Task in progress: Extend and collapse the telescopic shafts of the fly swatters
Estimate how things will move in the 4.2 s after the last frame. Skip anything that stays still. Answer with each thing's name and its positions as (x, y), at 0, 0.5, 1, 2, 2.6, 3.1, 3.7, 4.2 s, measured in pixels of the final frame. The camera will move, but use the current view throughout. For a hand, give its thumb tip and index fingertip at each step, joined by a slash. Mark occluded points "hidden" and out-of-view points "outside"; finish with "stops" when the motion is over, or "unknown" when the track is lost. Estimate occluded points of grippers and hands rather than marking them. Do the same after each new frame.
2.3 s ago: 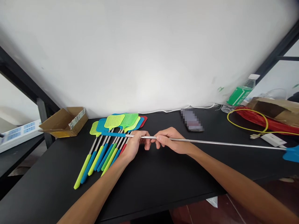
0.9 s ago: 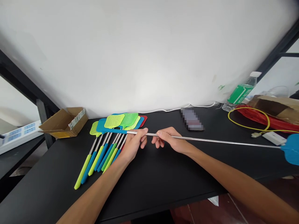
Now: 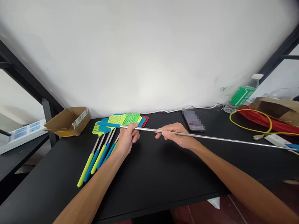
blue telescopic fly swatter: (187, 134) (186, 133) (185, 132) (171, 124) (173, 123) (172, 124) (173, 125) (178, 127)
left hand: (139, 123)/(131, 137) (135, 121)/(127, 134) (132, 120)/(125, 133) (147, 140)/(143, 154) (149, 142)/(145, 154) (142, 134)/(144, 150) (148, 140)/(148, 153) (158, 149)/(151, 159)
right hand: (161, 133)/(156, 138) (163, 132)/(157, 136) (163, 130)/(156, 131) (173, 115)/(166, 125) (173, 114)/(168, 125) (174, 116)/(166, 124) (175, 115)/(170, 127) (176, 115)/(171, 126)

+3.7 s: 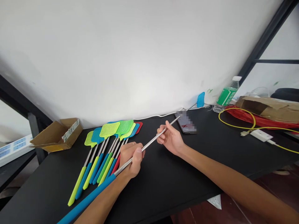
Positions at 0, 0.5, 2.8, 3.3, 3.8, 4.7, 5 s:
blue telescopic fly swatter: (164, 130) (168, 132) (132, 140) (132, 141) (132, 141) stops
left hand: (139, 148)/(141, 161) (150, 156)/(144, 167) (38, 157)/(42, 158) (41, 160)/(46, 157) unknown
right hand: (166, 120)/(161, 132) (167, 120)/(163, 131) (193, 113)/(190, 129) (192, 113)/(190, 128) (190, 114)/(189, 130) (186, 116)/(186, 133) (185, 117)/(185, 134)

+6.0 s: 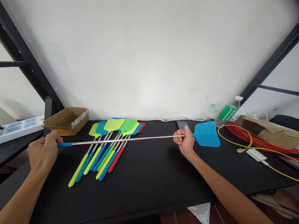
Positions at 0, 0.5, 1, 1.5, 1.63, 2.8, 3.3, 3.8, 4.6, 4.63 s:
blue telescopic fly swatter: (134, 139) (134, 139) (135, 139) (136, 139) (136, 138) (136, 138) (140, 137) (145, 135) (143, 131) (143, 131)
left hand: (57, 135)/(62, 142) (60, 134)/(64, 142) (66, 133)/(68, 143) unknown
right hand: (185, 125)/(183, 141) (185, 125)/(182, 141) (185, 125)/(182, 141) (185, 124)/(182, 141) (186, 123)/(182, 141) (195, 122)/(179, 129) (193, 122)/(178, 131) (195, 120)/(183, 128) (191, 121)/(184, 125) (191, 121)/(184, 125)

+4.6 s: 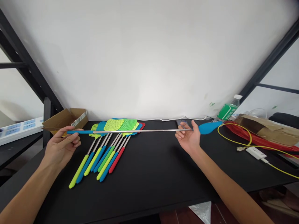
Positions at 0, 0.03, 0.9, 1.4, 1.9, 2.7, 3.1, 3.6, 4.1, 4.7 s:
blue telescopic fly swatter: (143, 131) (142, 131) (140, 133) (139, 132) stops
left hand: (79, 135)/(74, 128) (79, 135)/(74, 128) (64, 126)/(63, 145) (72, 131)/(74, 132) (66, 129)/(64, 140) (65, 129)/(62, 141) (69, 129)/(66, 140) (69, 130)/(68, 140) stops
right hand: (191, 121)/(183, 124) (191, 121)/(183, 124) (189, 121)/(182, 125) (187, 122)/(181, 126) (186, 122)/(180, 127) (185, 122)/(178, 134) (187, 122)/(179, 134) (187, 122)/(180, 134) stops

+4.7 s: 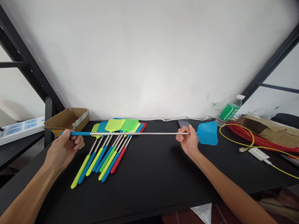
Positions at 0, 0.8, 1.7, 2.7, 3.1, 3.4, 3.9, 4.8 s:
blue telescopic fly swatter: (140, 133) (141, 134) (143, 134) (142, 136) (140, 137) (136, 133) (129, 131) (136, 141)
left hand: (71, 130)/(72, 139) (76, 130)/(77, 138) (82, 132)/(83, 139) (106, 147)/(105, 142) (106, 146)/(108, 141) (103, 144)/(104, 140) (98, 142)/(102, 137) (104, 147)/(107, 143)
right hand: (188, 124)/(184, 135) (187, 124)/(183, 135) (181, 124)/(177, 134) (187, 122)/(179, 128) (180, 125)/(173, 128) (188, 123)/(184, 127) (188, 121)/(187, 123) (184, 135)/(179, 128)

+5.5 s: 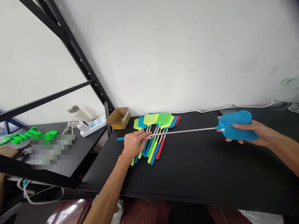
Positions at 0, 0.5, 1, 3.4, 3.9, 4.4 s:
blue telescopic fly swatter: (177, 133) (175, 131) (173, 132) (209, 152) (209, 152) (234, 148)

